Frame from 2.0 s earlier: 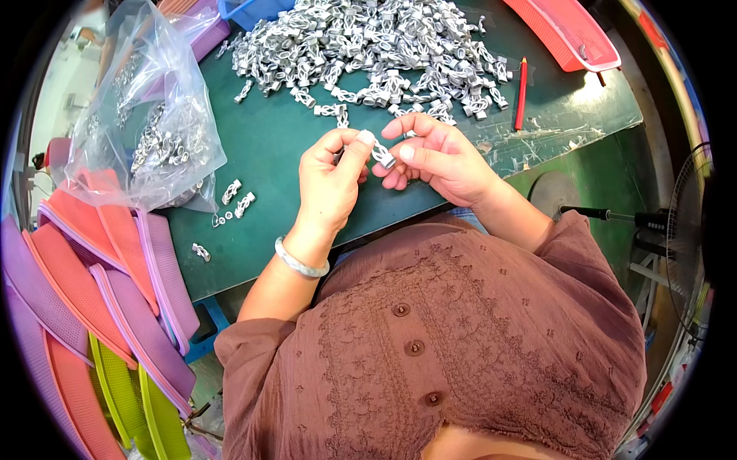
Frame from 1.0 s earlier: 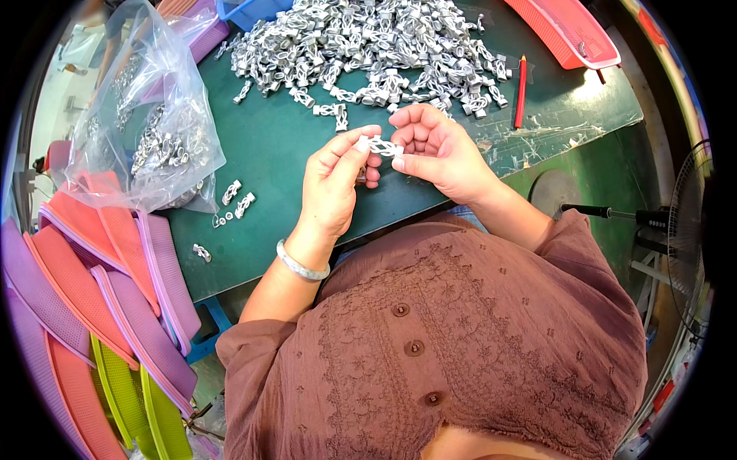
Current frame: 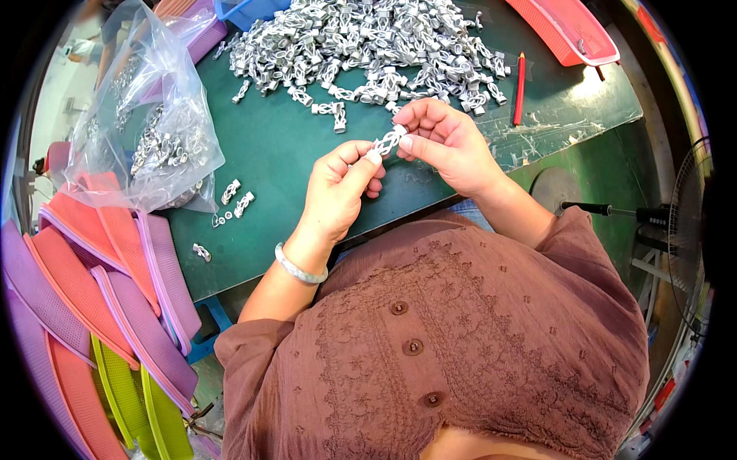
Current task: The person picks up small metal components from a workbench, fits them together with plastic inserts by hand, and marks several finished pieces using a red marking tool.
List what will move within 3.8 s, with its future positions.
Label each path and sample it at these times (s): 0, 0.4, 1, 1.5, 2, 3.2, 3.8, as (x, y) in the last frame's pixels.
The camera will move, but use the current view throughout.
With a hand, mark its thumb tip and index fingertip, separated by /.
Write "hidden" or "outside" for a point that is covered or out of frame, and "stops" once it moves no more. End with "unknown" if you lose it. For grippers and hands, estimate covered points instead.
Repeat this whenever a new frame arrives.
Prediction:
red marking pencil: (518, 90) (518, 90) (518, 90) (518, 90) (518, 90) (522, 93) (402, 131)
silver openwork metal piece: (388, 141) (386, 143) (383, 147) (380, 132) (381, 134) (351, 167) (359, 170)
left hand: (376, 155)/(385, 155) (371, 153)/(382, 158) (249, 121)/(250, 103) (289, 109)/(284, 88) (377, 142)/(385, 138) (352, 179)/(359, 170) (351, 180)/(358, 180)
right hand: (405, 142)/(398, 121) (402, 144)/(394, 126) (399, 161)/(398, 145) (393, 150)/(398, 133) (387, 160)/(396, 147) (544, 87)/(537, 75) (445, 98)/(389, 141)

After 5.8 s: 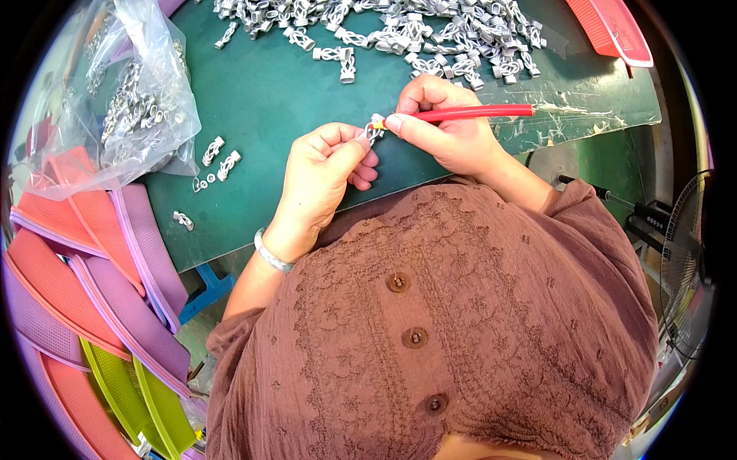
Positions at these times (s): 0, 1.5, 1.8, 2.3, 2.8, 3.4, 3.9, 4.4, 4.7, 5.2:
red marking pencil: (457, 114) (446, 113) (443, 124) (453, 115) (454, 119) hidden (563, 77) (546, 68) stops
silver openwork metal piece: hidden (374, 128) (373, 133) (373, 126) (383, 129) hidden (596, 3) stops
silver openwork metal piece: (443, 88) (443, 88) (443, 88) (443, 88) (443, 88) (443, 88) (443, 88) (443, 88) (428, 88) (367, 113)
right hand: (391, 122)/(409, 121) (388, 117)/(375, 88) (384, 135)/(370, 99) (394, 123)/(381, 90) (395, 129)/(384, 97) unknown

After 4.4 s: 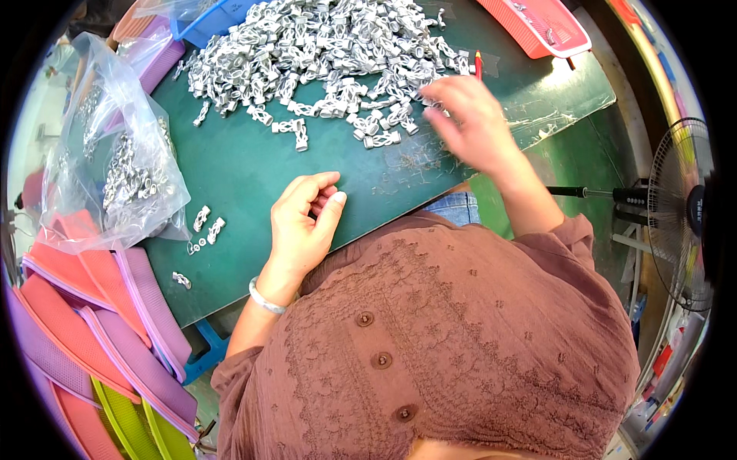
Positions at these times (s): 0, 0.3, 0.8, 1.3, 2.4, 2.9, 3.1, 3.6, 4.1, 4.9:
silver openwork metal piece: (382, 140) (370, 142) (320, 175) (320, 178) (320, 180) (317, 185) (314, 188) (305, 194) (291, 210) (275, 207)
silver openwork metal piece: (283, 127) (283, 127) (283, 127) (283, 127) (283, 127) (283, 127) (283, 127) (283, 127) (283, 139) (288, 145)
left hand: (338, 197)/(336, 179) (334, 199)/(334, 182) (311, 171)/(321, 158) (313, 181)/(317, 164) (308, 197)/(298, 166) (312, 189)/(321, 172) (315, 192)/(328, 175) (313, 200)/(320, 171) (290, 195)/(301, 177) (290, 186)/(291, 173)
right hand: (435, 110)/(429, 91) (379, 136)/(370, 122) (342, 192)/(332, 178) (330, 192)/(328, 182) (334, 179)/(326, 158) (329, 192)/(318, 172) (328, 197)/(318, 182) (331, 160)/(317, 145) (315, 157)/(315, 147) (306, 143)/(310, 136)

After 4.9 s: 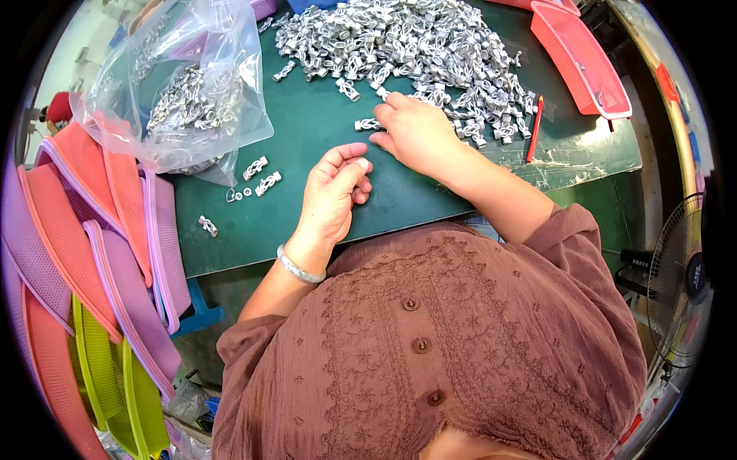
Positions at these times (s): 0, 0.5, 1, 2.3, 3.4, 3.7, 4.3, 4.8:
silver openwork metal piece: (343, 175) (334, 170) (332, 161) (344, 181) (340, 183) (347, 183) (345, 175) (347, 182)
silver openwork metal piece: (367, 124) (361, 135) (369, 158) (375, 158) (353, 175) (351, 184) (351, 170) (354, 174)
silver openwork metal piece: (385, 117) (385, 117) (385, 117) (385, 117) (385, 117) (390, 137) (375, 156) (381, 159)
left hand: (363, 161)/(365, 150) (363, 159)/(352, 136) (360, 144)/(362, 142) (349, 145)/(359, 148) (342, 147)/(354, 145) (352, 153)/(357, 145) (375, 161)/(376, 148) (380, 164)/(380, 154)
right hand: (384, 128)/(389, 124) (376, 136)/(368, 130) (382, 152)/(369, 144) (396, 158)/(382, 147) (413, 148)/(409, 129) (394, 157)/(387, 141) (393, 174)/(387, 165) (392, 174)/(393, 161)

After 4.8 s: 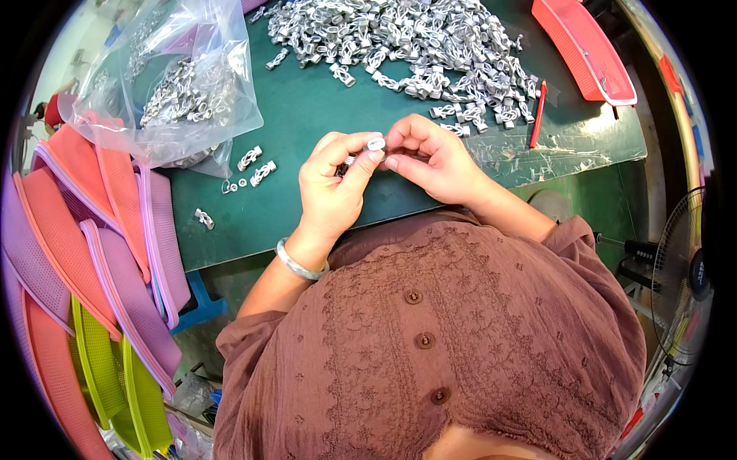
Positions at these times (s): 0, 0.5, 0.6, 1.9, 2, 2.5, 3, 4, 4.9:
silver openwork metal piece: (342, 169) (356, 181) (355, 180) (358, 181) (360, 180) (348, 175) (357, 179) (350, 154) hidden
silver openwork metal piece: (349, 161) (356, 181) (355, 180) (358, 181) (360, 180) (357, 178) (360, 182) (353, 149) hidden
silver openwork metal piece: (377, 145) (369, 148) (369, 147) (379, 149) (380, 152) (356, 159) (358, 177) (353, 149) hidden
silver openwork metal piece: hidden hidden hidden hidden hidden hidden (410, 107) (393, 127) (383, 144)
left hand: (376, 150)/(376, 140) (359, 139)/(372, 152) (358, 140)/(369, 151) (359, 141)/(378, 138) (360, 140)/(381, 136) (343, 138)/(368, 137) (366, 148)/(373, 140) (385, 144)/(380, 128) (372, 132)/(376, 146)
right hand: (389, 160)/(390, 146) (403, 147)/(393, 140) (403, 147)/(394, 138) (389, 169)/(396, 143) (387, 173)/(395, 143) (400, 143)/(412, 116) (419, 115)/(416, 102) (408, 123)/(402, 120) (408, 136)/(394, 139)

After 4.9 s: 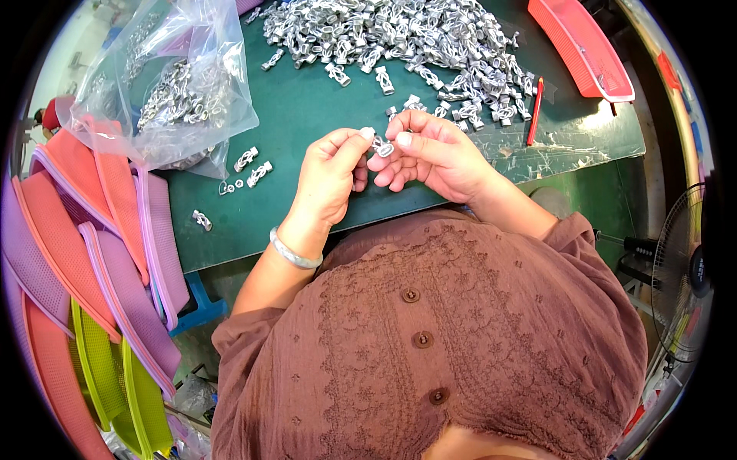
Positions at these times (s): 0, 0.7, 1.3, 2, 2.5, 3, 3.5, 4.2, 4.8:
silver openwork metal piece: hidden hidden (355, 178) (349, 173) (347, 174) (339, 160) (344, 167) (357, 185) (356, 185)
silver openwork metal piece: hidden hidden (356, 180) (352, 175) (350, 176) (344, 154) (349, 161) (358, 185) (356, 185)
silver openwork metal piece: hidden hidden (355, 176) (352, 168) (349, 170) (345, 151) (353, 158) (357, 179) hidden
silver openwork metal piece: (379, 143) (374, 142) (377, 143) (363, 153) (352, 162) (345, 148) (353, 157) (357, 175) (345, 144)
silver openwork metal piece: (391, 114) (391, 114) (391, 114) (395, 123) (389, 116) (378, 139) (383, 144) (378, 145) (377, 143)
left hand: (368, 132)/(372, 145) (361, 132)/(366, 142) (358, 136)/(379, 137) (347, 135)/(367, 142) (346, 134)/(364, 134) (380, 145)/(373, 134) (384, 152)/(381, 143) (369, 136)/(374, 150) (369, 139)/(370, 142)
right hand: (404, 135)/(390, 137) (403, 139)/(393, 139) (389, 163)/(394, 136) (398, 137)/(404, 120) (398, 128)/(401, 120) (391, 159)/(393, 144) (392, 159)/(397, 145) (407, 147)/(401, 145) (400, 149)/(395, 143)

